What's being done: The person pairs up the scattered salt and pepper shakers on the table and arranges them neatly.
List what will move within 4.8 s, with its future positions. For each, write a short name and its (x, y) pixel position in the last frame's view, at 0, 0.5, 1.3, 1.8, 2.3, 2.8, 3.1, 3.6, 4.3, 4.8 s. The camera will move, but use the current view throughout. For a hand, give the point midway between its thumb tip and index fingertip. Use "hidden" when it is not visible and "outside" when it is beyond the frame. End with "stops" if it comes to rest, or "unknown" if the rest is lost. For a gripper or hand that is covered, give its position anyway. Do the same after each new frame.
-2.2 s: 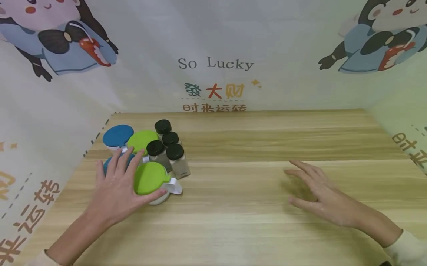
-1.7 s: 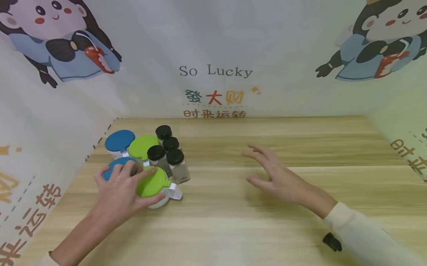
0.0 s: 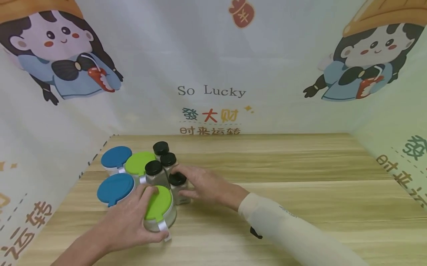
white jar with green lid: (159, 208) (160, 209) (197, 198) (224, 183) (243, 173) (260, 170) (266, 163) (275, 159) (277, 158) (279, 156)
glass shaker with black cap: (179, 188) (185, 190) (232, 185) (246, 179) (265, 171) (281, 170) (287, 165) (296, 162) (299, 158) (300, 155)
left hand: (164, 206) (165, 206) (199, 198) (222, 184) (240, 175) (253, 171) (257, 165) (266, 160) (269, 159) (270, 158)
right hand: (173, 180) (178, 181) (223, 178) (236, 170) (254, 164) (269, 162) (274, 157) (282, 154) (286, 151) (287, 149)

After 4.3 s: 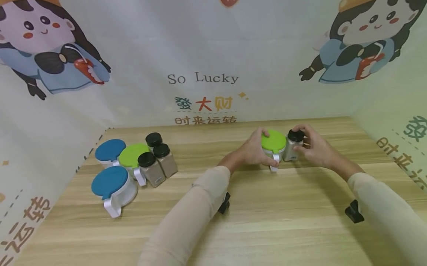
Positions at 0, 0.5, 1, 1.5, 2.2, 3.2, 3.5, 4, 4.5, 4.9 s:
left hand: (264, 148) (266, 146) (266, 147) (266, 142) (235, 111) (139, 127) (120, 149) (116, 179) (119, 186) (121, 187)
right hand: (282, 139) (283, 136) (283, 136) (289, 131) (269, 118) (204, 124) (182, 141) (161, 155) (165, 157) (165, 157)

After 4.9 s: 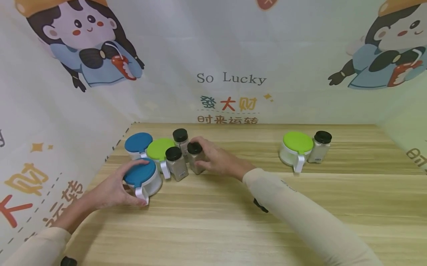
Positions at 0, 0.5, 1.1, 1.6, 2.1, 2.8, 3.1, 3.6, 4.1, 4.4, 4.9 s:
white jar with blue lid: (143, 179) (143, 178) (137, 180) (142, 182) (155, 182) (206, 168) (219, 162) (228, 155) (235, 148) (238, 147) (239, 146)
glass shaker with black cap: (196, 158) (199, 158) (202, 160) (215, 161) (233, 160) (245, 159) (247, 157) (252, 156) (257, 149) (259, 148) (260, 146)
left hand: (148, 177) (148, 176) (144, 177) (149, 179) (162, 180) (205, 170) (217, 163) (225, 157) (230, 149) (233, 149) (235, 148)
right hand: (189, 152) (191, 153) (193, 155) (205, 155) (222, 155) (235, 154) (237, 152) (241, 150) (245, 143) (247, 141) (248, 140)

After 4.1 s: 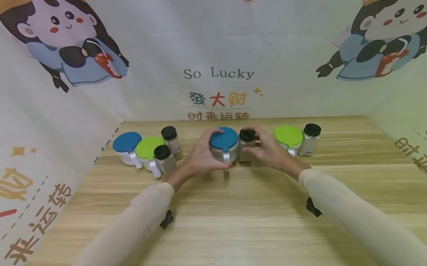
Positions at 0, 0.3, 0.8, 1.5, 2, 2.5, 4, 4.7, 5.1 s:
left hand: (221, 146) (224, 146) (226, 144) (226, 143) (226, 143) (223, 141) (143, 121) (133, 149) (132, 151)
right hand: (235, 139) (237, 137) (239, 137) (238, 135) (240, 136) (243, 134) (174, 141) (161, 159) (163, 160)

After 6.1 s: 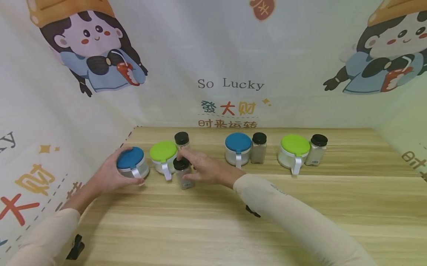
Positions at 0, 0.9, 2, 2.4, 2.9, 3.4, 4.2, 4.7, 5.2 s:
white jar with blue lid: (133, 163) (148, 185) (197, 191) (222, 187) (248, 183) (276, 181) (303, 181) (308, 180) (309, 181)
glass shaker with black cap: (184, 173) (185, 178) (224, 185) (249, 183) (275, 183) (301, 182) (327, 181) (333, 178) (334, 178)
left hand: (138, 161) (155, 183) (201, 189) (224, 185) (248, 183) (272, 180) (298, 178) (303, 179) (304, 181)
right hand: (178, 167) (181, 171) (216, 178) (241, 176) (267, 178) (290, 175) (315, 173) (321, 170) (322, 170)

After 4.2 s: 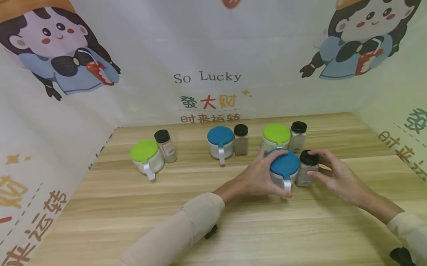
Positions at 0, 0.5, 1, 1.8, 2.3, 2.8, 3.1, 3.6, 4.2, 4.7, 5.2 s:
glass shaker with black cap: (165, 146) (165, 146) (165, 146) (165, 146) (165, 146) (165, 146) (165, 146) (162, 147) (166, 151) (166, 154) (174, 156)
left hand: (279, 168) (285, 169) (285, 170) (272, 145) (245, 110) (182, 103) (146, 124) (146, 158) (150, 160) (152, 162) (158, 162)
right hand: (296, 161) (302, 158) (302, 158) (308, 132) (250, 120) (189, 119) (168, 131) (160, 139) (159, 145) (159, 147) (167, 148)

